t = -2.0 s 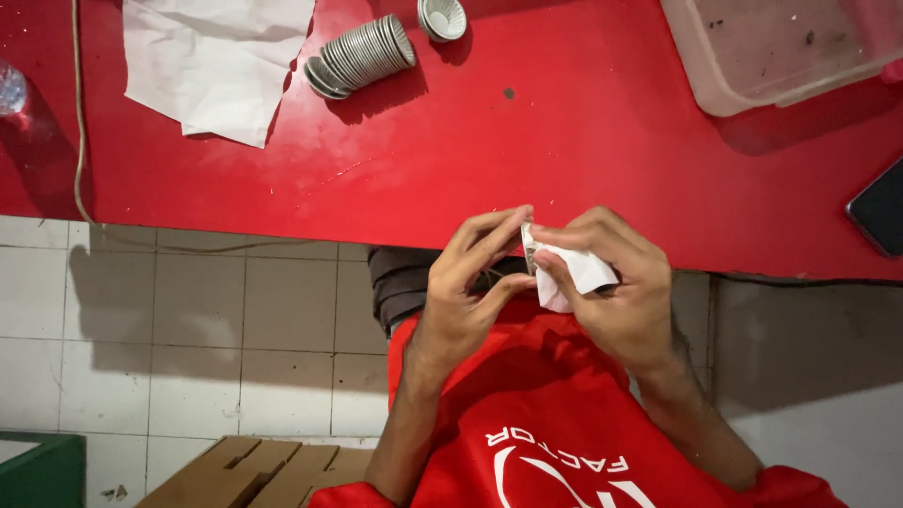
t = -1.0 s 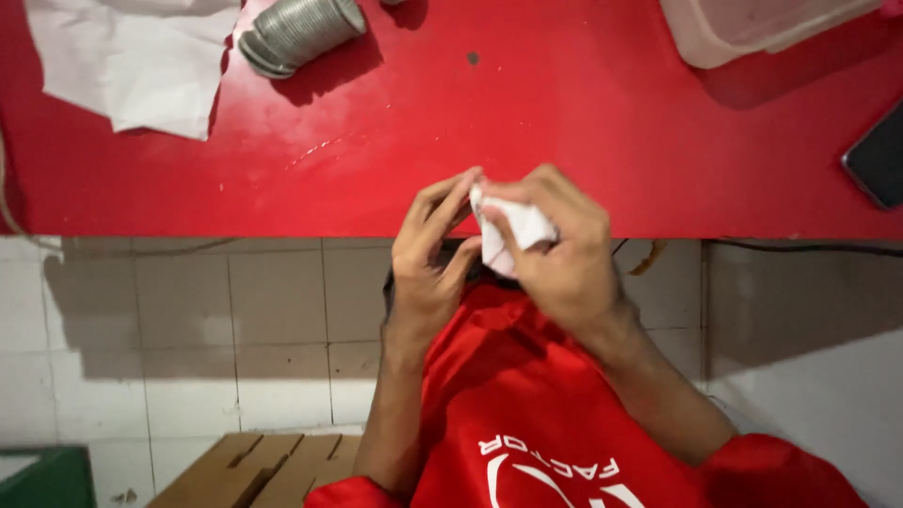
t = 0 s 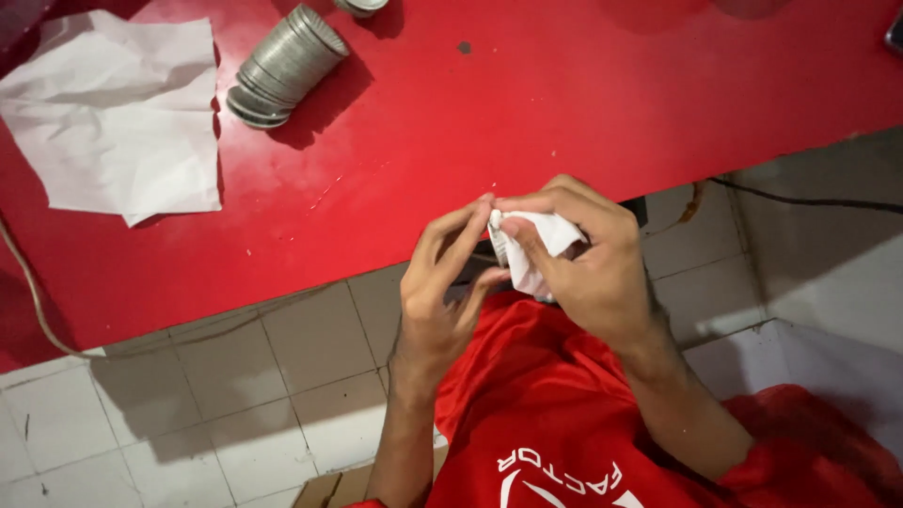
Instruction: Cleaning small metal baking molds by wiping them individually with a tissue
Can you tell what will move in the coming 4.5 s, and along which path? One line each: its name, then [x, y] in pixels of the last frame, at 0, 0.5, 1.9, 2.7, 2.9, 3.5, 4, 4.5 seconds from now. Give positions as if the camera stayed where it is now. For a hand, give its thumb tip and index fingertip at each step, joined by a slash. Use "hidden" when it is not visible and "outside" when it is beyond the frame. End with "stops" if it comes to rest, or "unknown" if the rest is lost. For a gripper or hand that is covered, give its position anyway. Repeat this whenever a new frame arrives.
small fluted metal baking mold: [498, 241] [511, 225] [556, 178] [557, 165] [541, 180] [522, 196] [527, 192] [531, 177]
small crumpled white tissue: [539, 243] [573, 247] [608, 165] [598, 203] [593, 211] [588, 225] [591, 221] [587, 199]
left hand: [512, 268]/[485, 207] [518, 256]/[486, 191] [569, 197]/[537, 152] [568, 181]/[545, 129] [555, 198]/[529, 151] [528, 218]/[512, 176] [543, 216]/[514, 174] [557, 200]/[513, 164]
right hand: [499, 219]/[494, 208] [540, 216]/[535, 204] [577, 150]/[572, 139] [561, 181]/[559, 184] [545, 214]/[548, 208] [534, 234]/[536, 217] [548, 214]/[542, 203] [545, 181]/[541, 176]

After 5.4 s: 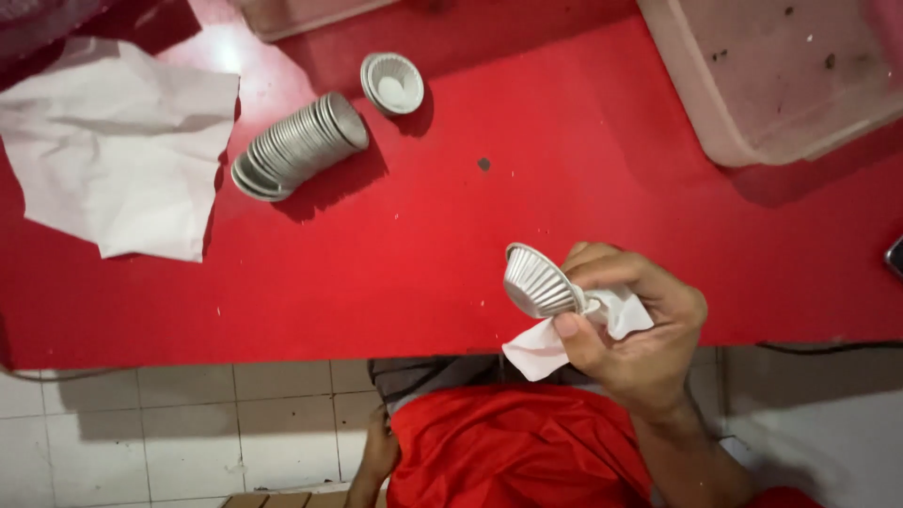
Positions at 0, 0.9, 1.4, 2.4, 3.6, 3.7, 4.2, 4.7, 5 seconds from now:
small fluted metal baking mold: [538, 282] [513, 153] [594, 201] [519, 291] [512, 279] [514, 283] [494, 257] stops
small crumpled white tissue: [587, 322] [569, 178] [642, 251] [560, 337] [555, 300] [564, 307] [541, 283] [536, 271] [550, 282]
left hand: [396, 409]/[404, 407] [403, 333]/[407, 336] [419, 360]/[425, 351] [516, 309]/[499, 255] [512, 309]/[502, 244] [511, 309]/[503, 247] [509, 295]/[480, 234] [500, 287]/[484, 228] [499, 289]/[484, 230]
right hand: [554, 307]/[566, 294] [523, 177]/[555, 151] [618, 230]/[638, 224] [545, 323]/[515, 302] [537, 302]/[519, 281] [534, 313]/[517, 293] [500, 287]/[492, 264] [488, 265]/[489, 250] [514, 287]/[503, 264]

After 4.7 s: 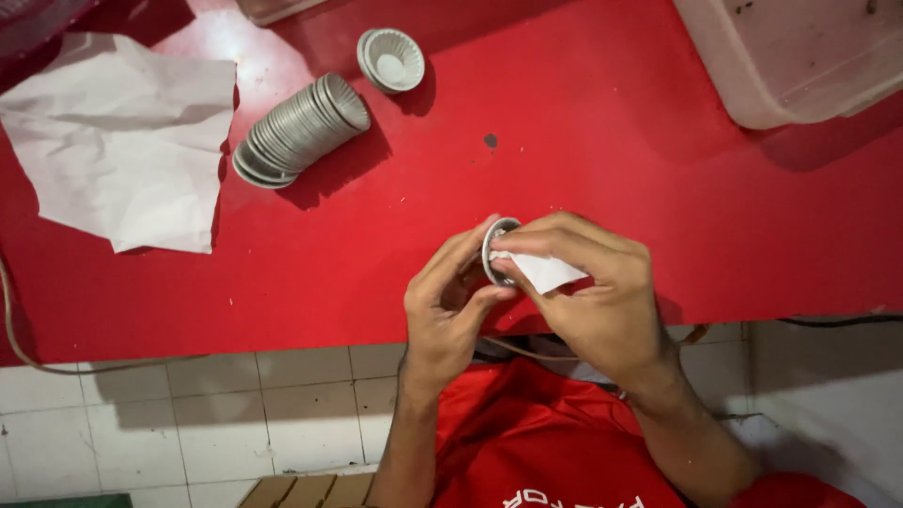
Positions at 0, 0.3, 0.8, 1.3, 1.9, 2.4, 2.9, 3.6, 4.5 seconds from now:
small crumpled white tissue: [543, 271] [558, 282] [537, 293] [558, 289] [558, 269] [554, 267] [567, 232] [549, 261] [557, 268]
right hand: [494, 266]/[495, 251] [522, 287]/[509, 265] [502, 286]/[493, 273] [523, 291]/[513, 275] [517, 276]/[512, 260] [513, 272]/[508, 260] [534, 236]/[516, 211] [514, 249]/[511, 239] [508, 257]/[508, 248]

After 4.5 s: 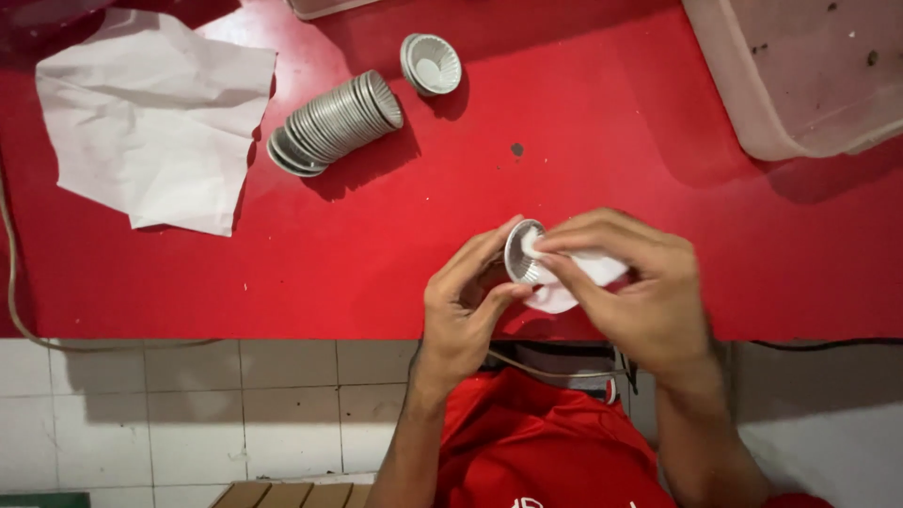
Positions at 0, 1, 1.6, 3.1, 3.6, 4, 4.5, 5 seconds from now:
small fluted metal baking mold: [525, 253] [513, 254] [510, 251] [488, 277] [477, 268] [482, 277] [479, 273] [478, 263]
small crumpled white tissue: [580, 274] [560, 299] [551, 276] [557, 287] [546, 323] [532, 306] [520, 319] [520, 322]
left hand: [527, 282]/[515, 224] [508, 280]/[502, 225] [497, 277]/[513, 222] [449, 259]/[498, 276] [436, 257]/[487, 261] [448, 268]/[494, 265] [445, 269]/[485, 265] [448, 271]/[475, 256]
right hand: [533, 260]/[534, 251] [536, 292]/[530, 291] [510, 257]/[503, 251] [524, 277]/[521, 264] [528, 310]/[522, 306] [510, 288]/[505, 284] [500, 302]/[492, 301] [496, 307]/[490, 301]

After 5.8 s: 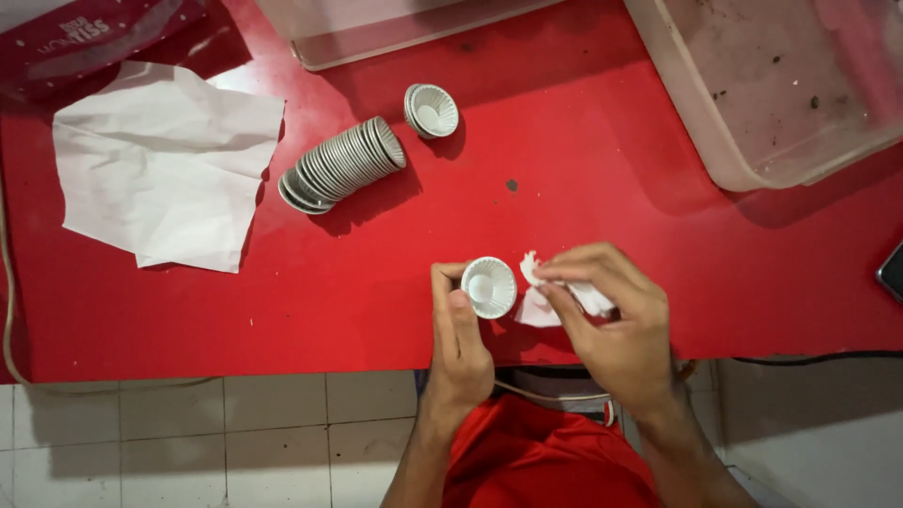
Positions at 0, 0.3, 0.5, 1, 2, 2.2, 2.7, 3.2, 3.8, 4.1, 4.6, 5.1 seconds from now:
small crumpled white tissue: [557, 298] [532, 339] [551, 305] [541, 314] [529, 344] [548, 304] [519, 320] [541, 288] [579, 286] [539, 305] [543, 292] [551, 296]
left hand: [457, 291]/[484, 286] [454, 291]/[482, 280] [456, 289]/[486, 286] [446, 286]/[474, 286] [445, 286]/[477, 290] [448, 285]/[486, 287] [455, 293]/[483, 300] [465, 289]/[491, 287] [455, 285]/[478, 283] [468, 289]/[487, 283] [477, 290]/[491, 279] [478, 292]/[488, 277]
right hand: [535, 285]/[534, 277] [513, 324]/[508, 324] [533, 298]/[531, 288] [522, 298]/[519, 295] [512, 329]/[504, 322] [522, 296]/[521, 287] [480, 318]/[474, 310] [504, 278]/[500, 268] [538, 283]/[533, 267] [508, 298]/[501, 290] [516, 281]/[510, 271] [519, 281]/[518, 270]

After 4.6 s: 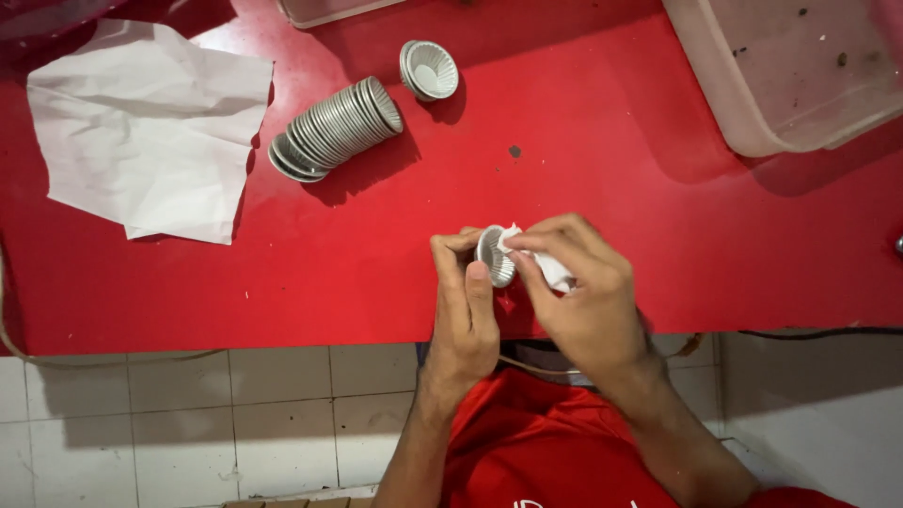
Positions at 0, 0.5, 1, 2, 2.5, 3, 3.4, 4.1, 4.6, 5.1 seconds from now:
small fluted metal baking mold: [495, 255] [497, 253] [498, 244] [550, 163] [571, 147] [538, 108] [540, 111] [539, 111] [511, 95] [520, 98]
small crumpled white tissue: [545, 264] [553, 267] [576, 272] [587, 201] [601, 179] [583, 133] [579, 149] [592, 97] [544, 84] [572, 103]
left hand: [476, 262]/[490, 250] [477, 264]/[487, 249] [484, 269]/[479, 242] [547, 207]/[536, 130] [570, 176]/[576, 109] [524, 140]/[533, 76] [525, 144]/[540, 81] [526, 138]/[543, 74] [514, 124]/[523, 58] [510, 127]/[517, 65]
right hand: [517, 253]/[510, 242] [519, 253]/[519, 241] [543, 254]/[544, 246] [550, 193]/[560, 172] [567, 172]/[573, 152] [548, 120]/[544, 104] [543, 138]/[543, 125] [543, 86]/[543, 71] [511, 89]/[503, 74] [539, 90]/[547, 79]

